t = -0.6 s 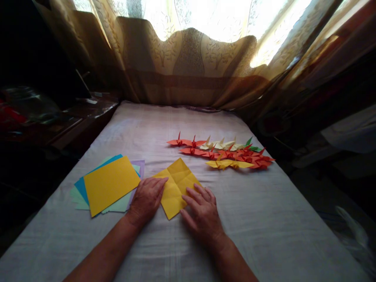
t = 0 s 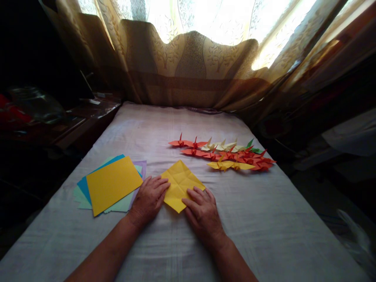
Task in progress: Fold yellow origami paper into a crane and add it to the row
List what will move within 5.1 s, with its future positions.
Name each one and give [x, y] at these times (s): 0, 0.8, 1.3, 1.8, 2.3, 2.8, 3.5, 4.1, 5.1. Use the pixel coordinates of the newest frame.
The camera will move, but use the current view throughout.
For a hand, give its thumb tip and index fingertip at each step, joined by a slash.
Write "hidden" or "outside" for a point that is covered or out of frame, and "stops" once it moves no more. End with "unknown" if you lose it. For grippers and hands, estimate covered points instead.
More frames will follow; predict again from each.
left hand: [165, 190]/[171, 185] [165, 201]/[168, 202] [166, 205]/[169, 204] [165, 204]/[168, 202] [163, 197]/[164, 198] [166, 207]/[164, 203] [164, 205]/[167, 203] [159, 198]/[166, 190] [175, 218]/[181, 198]
right hand: [187, 205]/[181, 200] [193, 202]/[188, 198] [190, 206]/[185, 204] [190, 205]/[185, 202] [194, 200]/[191, 195] [196, 202]/[192, 192] [185, 209]/[182, 206] [192, 205]/[186, 203] [197, 192]/[197, 181]

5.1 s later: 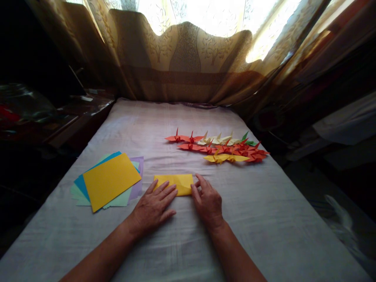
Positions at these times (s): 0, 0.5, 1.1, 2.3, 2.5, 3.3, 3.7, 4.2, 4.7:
creased yellow origami paper: [176, 184] [175, 183] [174, 187] [173, 182] [172, 182] [169, 180] stops
left hand: [174, 210]/[179, 192] [171, 206]/[177, 191] [164, 194]/[169, 190] [167, 205]/[174, 197] [166, 205]/[173, 195] [164, 203]/[169, 192] [166, 202]/[173, 193] stops
right hand: [194, 184]/[193, 175] [189, 195]/[187, 185] [184, 195]/[182, 190] [180, 200]/[178, 199] [182, 198]/[181, 198] [181, 181]/[185, 185] [181, 181]/[184, 184] [181, 180]/[184, 183] [178, 186]/[185, 173]

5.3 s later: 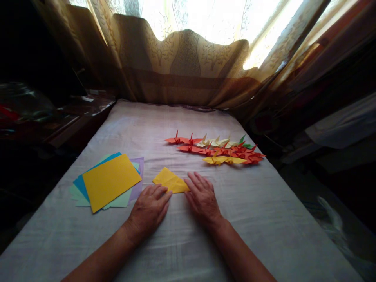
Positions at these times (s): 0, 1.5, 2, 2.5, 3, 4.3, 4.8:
creased yellow origami paper: [170, 180] [171, 180] [176, 170] [176, 191] [177, 188] [173, 181] [173, 181]
left hand: [166, 202]/[172, 194] [171, 194]/[171, 193] [166, 174]/[168, 174] [164, 187]/[166, 178] [166, 195]/[171, 187] [165, 196]/[171, 189] [168, 198]/[173, 194]
right hand: [187, 192]/[183, 181] [189, 187]/[186, 185] [190, 179]/[196, 161] [181, 182]/[178, 167] [186, 196]/[180, 185] [185, 182]/[184, 185] [183, 180]/[184, 183]

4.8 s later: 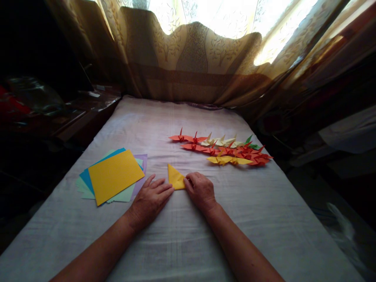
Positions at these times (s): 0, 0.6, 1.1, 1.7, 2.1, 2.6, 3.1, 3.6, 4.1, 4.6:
creased yellow origami paper: [176, 179] [175, 179] [177, 178] [173, 177] [176, 178] [176, 179] [177, 170] [179, 170] [177, 172] [179, 175]
left hand: [170, 195]/[175, 191] [172, 199]/[176, 191] [172, 199]/[176, 191] [170, 203]/[175, 190] [170, 201]/[174, 192] [171, 190]/[172, 190] [174, 172]/[170, 158] [173, 168]/[169, 160] [176, 166]/[171, 165] [176, 164]/[171, 165]
right hand: [186, 178]/[187, 181] [186, 179]/[186, 178] [193, 183]/[198, 173] [178, 196]/[176, 179] [182, 191]/[182, 176] [185, 184]/[183, 178] [185, 175]/[183, 173] [182, 169]/[178, 172] [178, 170]/[177, 175] [177, 175]/[177, 177]

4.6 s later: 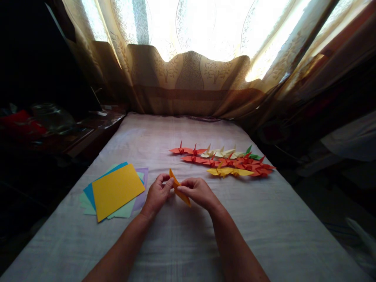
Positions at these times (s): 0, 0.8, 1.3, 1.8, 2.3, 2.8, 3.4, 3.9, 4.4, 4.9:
creased yellow origami paper: [179, 189] [180, 193] [179, 194] [180, 192] [182, 196] [184, 196] [183, 196] [181, 199] [183, 202] [184, 202]
left hand: [176, 178]/[171, 179] [180, 182]/[176, 179] [181, 184]/[177, 180] [176, 185]/[176, 177] [179, 196]/[180, 184] [182, 194]/[183, 184] [180, 195]/[182, 186] [178, 200]/[181, 188] [178, 216]/[182, 197] [179, 229]/[184, 203]
right hand: [177, 188]/[177, 191] [177, 188]/[176, 191] [178, 190]/[176, 190] [184, 188]/[177, 182] [188, 193]/[184, 188] [193, 196]/[187, 189] [184, 200]/[178, 190] [183, 203]/[175, 193] [199, 202]/[191, 194] [194, 195]/[189, 192]

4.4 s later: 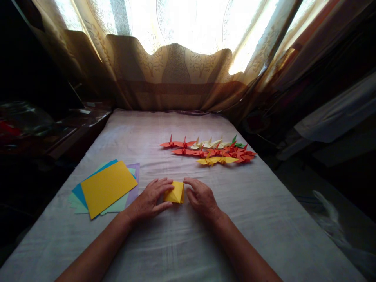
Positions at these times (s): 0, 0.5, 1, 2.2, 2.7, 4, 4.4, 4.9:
creased yellow origami paper: [175, 192] [176, 192] [172, 192] [171, 188] [170, 190] [172, 186] stops
left hand: [170, 204]/[174, 187] [172, 217]/[176, 192] [166, 191]/[164, 183] [167, 187]/[168, 186] [166, 187]/[167, 185] [168, 195]/[170, 184] [168, 195]/[168, 185] [163, 193]/[166, 183]
right hand: [190, 190]/[182, 184] [186, 185]/[180, 182] [178, 189]/[179, 188] [173, 181]/[170, 183] [175, 180]/[173, 183] [177, 179]/[173, 175] [172, 189]/[170, 177] [178, 196]/[175, 181]

